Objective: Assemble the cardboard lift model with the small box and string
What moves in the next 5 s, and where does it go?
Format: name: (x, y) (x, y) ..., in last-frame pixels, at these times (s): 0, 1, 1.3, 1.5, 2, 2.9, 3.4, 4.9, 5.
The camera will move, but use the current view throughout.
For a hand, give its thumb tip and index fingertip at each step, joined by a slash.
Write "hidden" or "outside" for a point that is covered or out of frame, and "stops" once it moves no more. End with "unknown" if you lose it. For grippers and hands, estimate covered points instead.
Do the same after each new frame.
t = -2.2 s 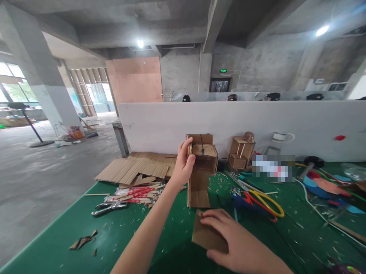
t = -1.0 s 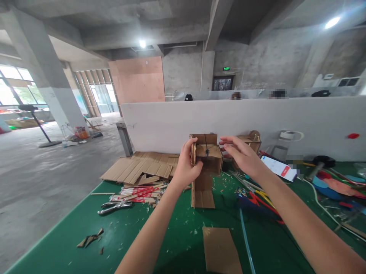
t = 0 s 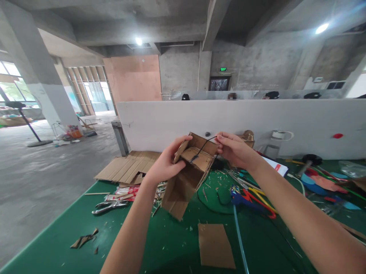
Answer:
cardboard lift model with small inner box: (189, 174) (151, 222) (151, 222) (152, 223) (151, 226) stops
black string: (209, 140) (227, 203) (225, 212) (225, 212) (228, 223) (238, 206) (233, 227) (218, 251) (218, 250)
left hand: (182, 163)/(192, 139) (180, 204)/(200, 199) unknown
right hand: (216, 138)/(217, 141) (247, 191)/(243, 188) (246, 202)/(242, 199) (245, 202)/(242, 200) (237, 213)/(239, 222) (233, 150)/(226, 157) (218, 182)/(214, 186) (226, 213)/(220, 199) (219, 201)/(214, 187)

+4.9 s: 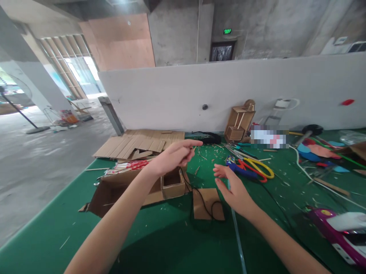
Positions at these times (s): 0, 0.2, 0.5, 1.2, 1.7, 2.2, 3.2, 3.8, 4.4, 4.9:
left hand: (190, 151)/(202, 144) (199, 158)/(204, 139) (195, 158)/(201, 145) (200, 162)/(202, 150) (198, 156)/(200, 159) (203, 157)/(205, 164) (200, 154)/(198, 161) (199, 156)/(203, 157) (198, 153)/(199, 159) (199, 154)/(199, 161)
right hand: (218, 178)/(212, 166) (210, 166)/(206, 154) (199, 156)/(197, 160) (202, 150)/(207, 162) (206, 145)/(206, 156) (205, 159)/(199, 158) (204, 154)/(207, 163) (204, 150)/(211, 164) (224, 137)/(224, 151) (207, 156)/(203, 147)

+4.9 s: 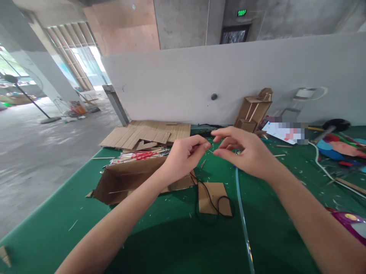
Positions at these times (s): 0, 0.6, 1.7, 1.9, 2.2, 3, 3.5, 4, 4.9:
square cardboard piece with a hole: (214, 199) (214, 199) (214, 199) (214, 199) (214, 199) (213, 199) (229, 140) (231, 126) (221, 133)
black string: (210, 198) (210, 198) (209, 199) (209, 198) (209, 198) (208, 199) (217, 149) (192, 149) (206, 140)
left hand: (209, 145)/(208, 153) (210, 147)/(208, 155) (209, 147)/(206, 155) (209, 148)/(208, 156) (211, 150)/(208, 157) (205, 147)/(207, 151) (209, 146)/(207, 156) (206, 141)/(205, 150) (207, 142)/(212, 132)
right hand: (218, 147)/(214, 138) (222, 144)/(217, 139) (261, 131)/(265, 137) (236, 144)/(237, 146) (215, 151)/(209, 150) (214, 193)/(211, 179) (230, 144)/(236, 146) (235, 130)/(229, 123) (223, 139)/(219, 130)

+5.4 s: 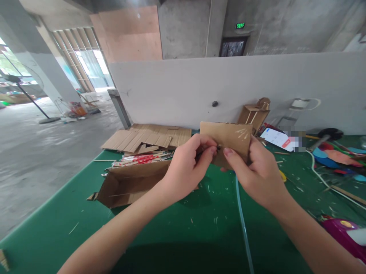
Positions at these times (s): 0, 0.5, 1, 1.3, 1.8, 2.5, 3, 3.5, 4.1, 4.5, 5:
square cardboard piece with a hole: (225, 144) (226, 145) (226, 145) (221, 146) (219, 191) stops
black string: (210, 148) (209, 149) (210, 151) (203, 148) (198, 148) (200, 159) (200, 159) (209, 154) (201, 156) (201, 158) (206, 153)
left hand: (211, 149)/(214, 150) (211, 150)/(215, 151) (213, 151)/(216, 150) (208, 147)/(212, 149) (205, 145)/(207, 148) (199, 143)/(200, 138) (205, 143)/(201, 138) (211, 143)/(205, 139) (205, 147)/(201, 138) (207, 155)/(207, 147) (211, 159)/(211, 160)
right hand: (224, 149)/(222, 140) (225, 149)/(221, 141) (225, 149)/(221, 141) (222, 150)/(222, 138) (215, 165)/(209, 162) (210, 168)/(207, 170) (209, 151)/(208, 147) (214, 152)/(217, 149) (205, 159)/(201, 145) (210, 157)/(205, 157) (218, 150)/(217, 159)

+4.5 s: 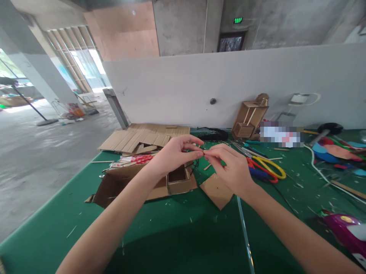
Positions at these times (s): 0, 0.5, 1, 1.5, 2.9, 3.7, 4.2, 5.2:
black string: (198, 158) (203, 152) (201, 154) (199, 164) (214, 170) (215, 172) (212, 180) (211, 181)
left hand: (204, 154)/(204, 146) (208, 158)/(208, 159) (209, 147)/(208, 151) (197, 161)/(201, 165) (214, 160)/(221, 154) (213, 153)/(215, 151) (208, 152)/(210, 155) (204, 145)/(202, 145)
right hand: (208, 156)/(202, 156) (215, 149)/(215, 158) (207, 153)/(206, 155) (205, 164)/(199, 168) (217, 157)/(222, 161) (219, 149)/(216, 154) (215, 149)/(211, 155) (215, 156)/(202, 143)

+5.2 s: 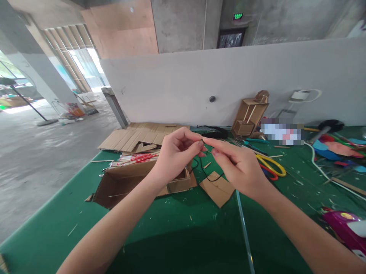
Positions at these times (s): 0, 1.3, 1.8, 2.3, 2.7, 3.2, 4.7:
black string: (210, 179) (210, 184) (210, 183) (212, 188) stops
left hand: (203, 143)/(201, 143) (210, 149)/(209, 153) (210, 149)/(206, 155) (212, 149)/(210, 155) (213, 151)/(210, 155) (213, 151)/(211, 156) (209, 153)/(206, 157)
right hand: (214, 154)/(200, 141) (214, 152)/(208, 151) (214, 154)/(208, 142) (213, 152)/(214, 152) (215, 153)/(214, 154) (216, 154)/(214, 151) (212, 158)/(211, 151)

